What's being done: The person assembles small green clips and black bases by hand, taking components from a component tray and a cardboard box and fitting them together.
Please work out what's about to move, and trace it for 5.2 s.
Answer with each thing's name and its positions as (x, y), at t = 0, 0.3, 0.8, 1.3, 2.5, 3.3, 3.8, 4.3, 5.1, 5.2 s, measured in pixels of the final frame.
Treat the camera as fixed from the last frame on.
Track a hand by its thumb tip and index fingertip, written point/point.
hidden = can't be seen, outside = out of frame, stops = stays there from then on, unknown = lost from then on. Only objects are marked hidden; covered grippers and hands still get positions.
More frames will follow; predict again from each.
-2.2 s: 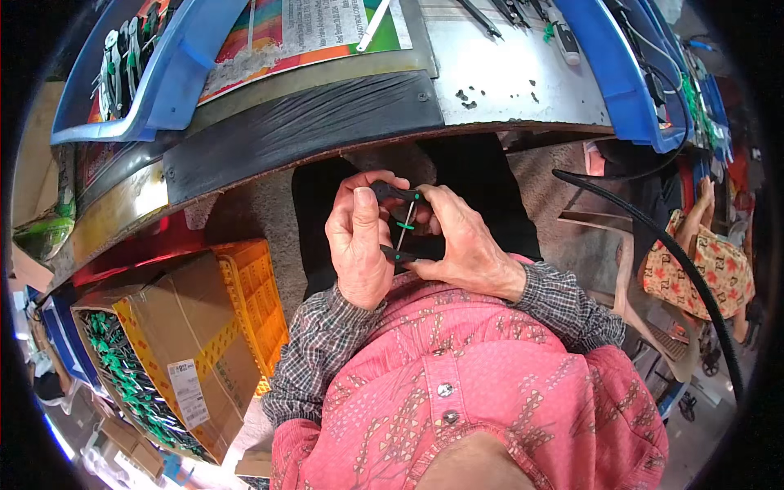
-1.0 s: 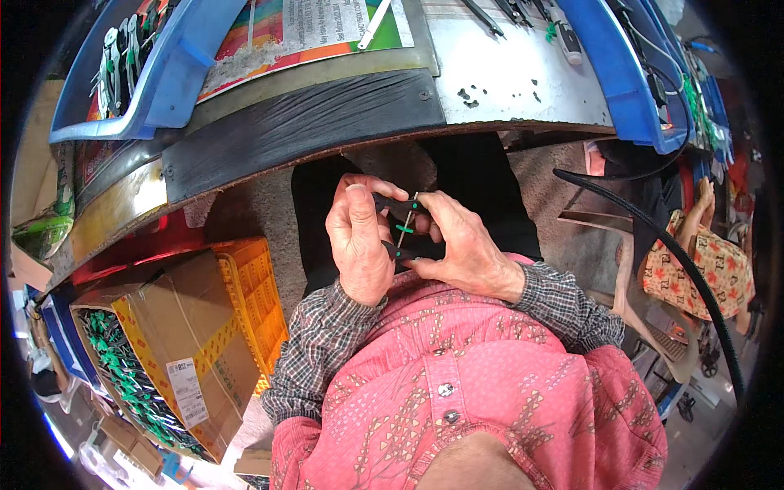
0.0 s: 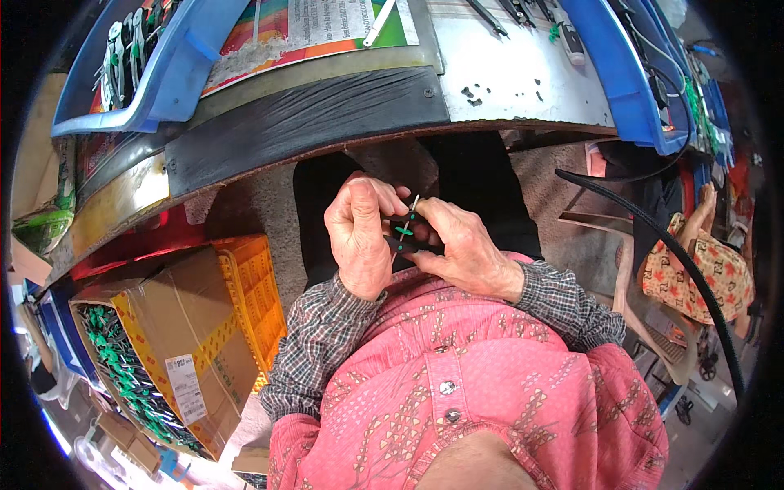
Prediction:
black drawing compass with green thumbwheel: (402, 232) (401, 233) (400, 236) (415, 209) (401, 224) stops
left hand: (358, 184)/(389, 213) (359, 180)/(386, 215) (360, 182)/(383, 220) (395, 217)/(380, 184) (385, 215)/(385, 197) (382, 194)/(390, 190) stops
right hand: (416, 256)/(418, 221) (412, 256)/(418, 225) (409, 257)/(415, 229) (422, 238)/(428, 212) (418, 241)/(414, 238) (414, 239)/(410, 236) (410, 228)/(404, 229) (408, 237)/(402, 224) (408, 234)/(405, 224) (408, 229)/(407, 228)

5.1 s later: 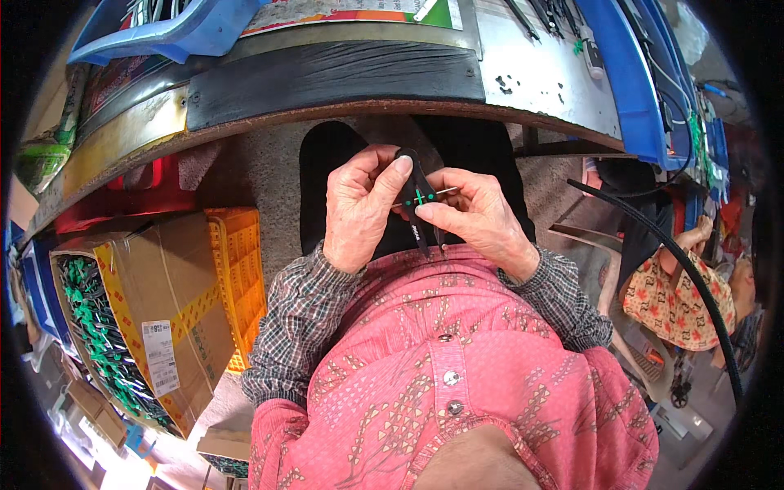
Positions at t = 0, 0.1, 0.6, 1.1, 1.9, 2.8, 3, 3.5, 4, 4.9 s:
black drawing compass with green thumbwheel: (418, 196) (417, 196) (419, 198) (421, 196) (426, 198) (426, 188) (422, 182) (430, 192) (430, 188) (432, 185)
left hand: (405, 162)/(412, 162) (405, 162)/(412, 162) (406, 166)/(412, 165) (410, 168)/(417, 167) (415, 171)/(420, 170) (417, 170)/(421, 169) (416, 170)/(420, 169) (419, 172)/(424, 170) (421, 174)/(426, 174) (423, 210)/(422, 195)
right hand: (422, 208)/(418, 200) (424, 202)/(419, 204) (419, 207)/(417, 194) (417, 209)/(423, 185) (420, 216)/(425, 193) (417, 208)/(424, 205) (420, 208)/(428, 204) (425, 194)/(432, 203) (425, 214)/(429, 204) (437, 190)/(440, 198)

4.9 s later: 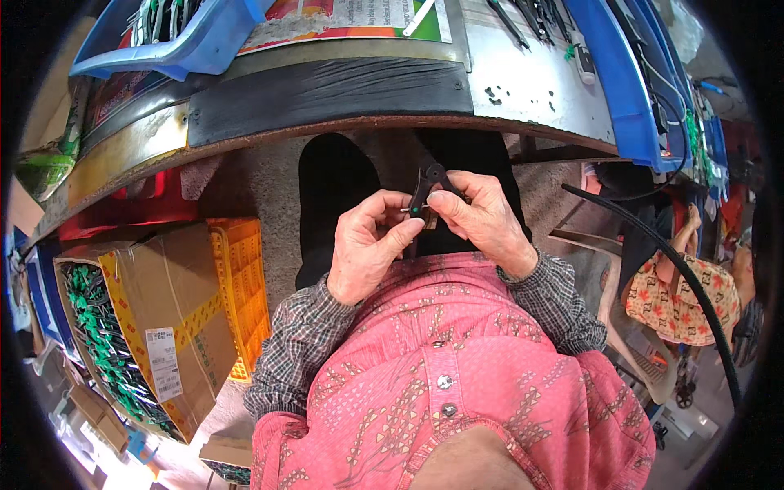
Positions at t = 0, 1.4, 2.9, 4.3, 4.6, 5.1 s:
black drawing compass with green thumbwheel: (425, 196) (447, 201) (458, 198) (449, 205) stops
left hand: (417, 221)/(416, 206) (425, 222)/(421, 209) (437, 221)/(429, 206) (425, 223)/(419, 206) stops
right hand: (430, 201)/(434, 209) (439, 228)/(438, 202) (463, 219)/(450, 202) (447, 220)/(440, 203) stops

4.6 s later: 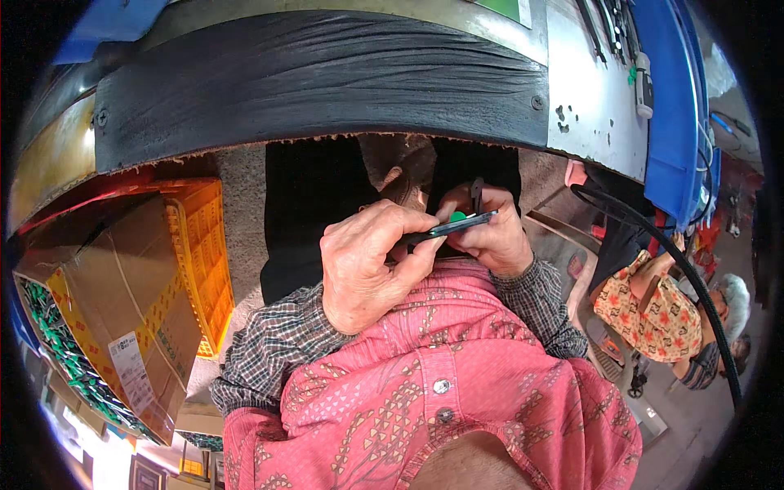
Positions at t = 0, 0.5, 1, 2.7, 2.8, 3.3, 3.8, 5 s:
black drawing compass with green thumbwheel: (461, 222) (462, 219) (459, 219) (459, 218) (457, 218) (457, 217) (457, 216) (445, 232)
right hand: (454, 236)/(445, 216) (457, 234)/(449, 214) (455, 234)/(448, 211) (452, 227)/(447, 213) (453, 225)/(448, 214) (452, 221)/(448, 213) (453, 231)/(448, 212) (438, 250)/(432, 226)

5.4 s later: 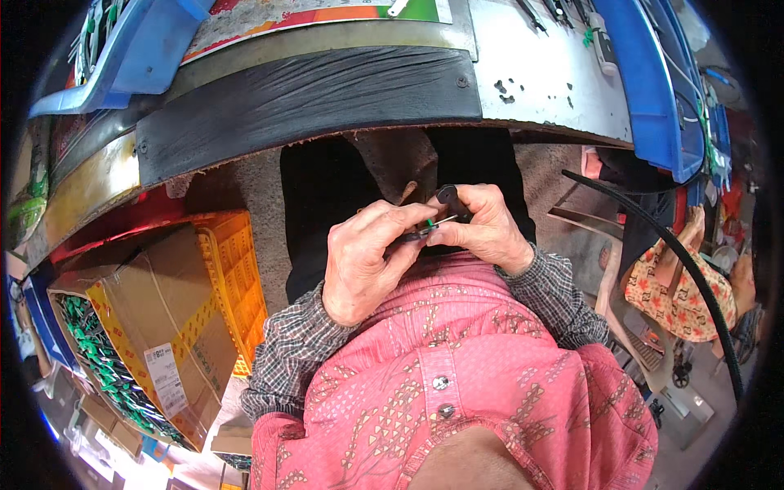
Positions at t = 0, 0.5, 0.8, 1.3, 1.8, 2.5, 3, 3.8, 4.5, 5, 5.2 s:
black drawing compass with green thumbwheel: (432, 222) (415, 211) (410, 216) (413, 234) (415, 233) (410, 230) (416, 231) (422, 234) (417, 233) (435, 233) (437, 232)
left hand: (413, 238)/(428, 211) (410, 232)/(411, 207) (410, 235)/(407, 211) (401, 250)/(401, 228) (400, 256)/(401, 234) (395, 253)/(393, 232) (400, 253)/(399, 232) (403, 260)/(398, 240) (397, 252)/(397, 231) (409, 263)/(406, 241) (415, 262)/(409, 240)
right hand: (429, 238)/(420, 216) (434, 216)/(425, 199) (433, 219)/(424, 210) (436, 232)/(423, 210) (435, 233)/(424, 206) (438, 223)/(425, 210) (436, 218)/(433, 190) (454, 227)/(447, 210) (467, 206)/(442, 190) (465, 223)/(450, 206) (464, 227)/(452, 211)

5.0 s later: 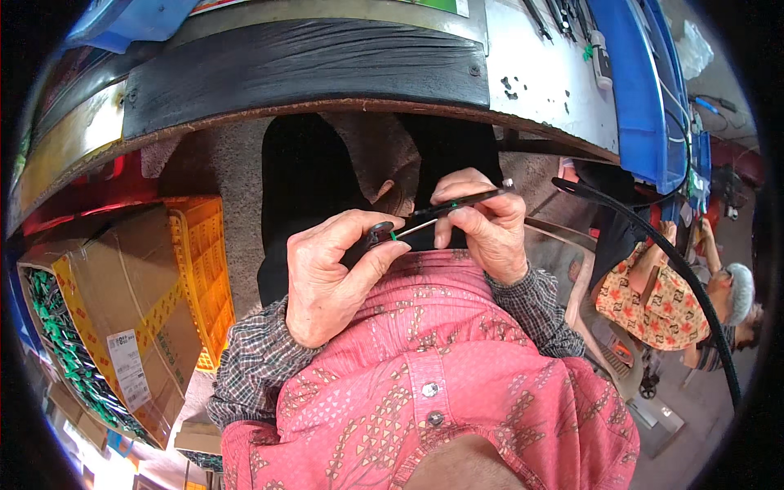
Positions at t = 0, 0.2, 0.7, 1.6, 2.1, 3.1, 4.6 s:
left hand: (396, 251)/(394, 228) (402, 250)/(398, 227) (410, 236)/(407, 216) (412, 228)/(413, 209) unknown

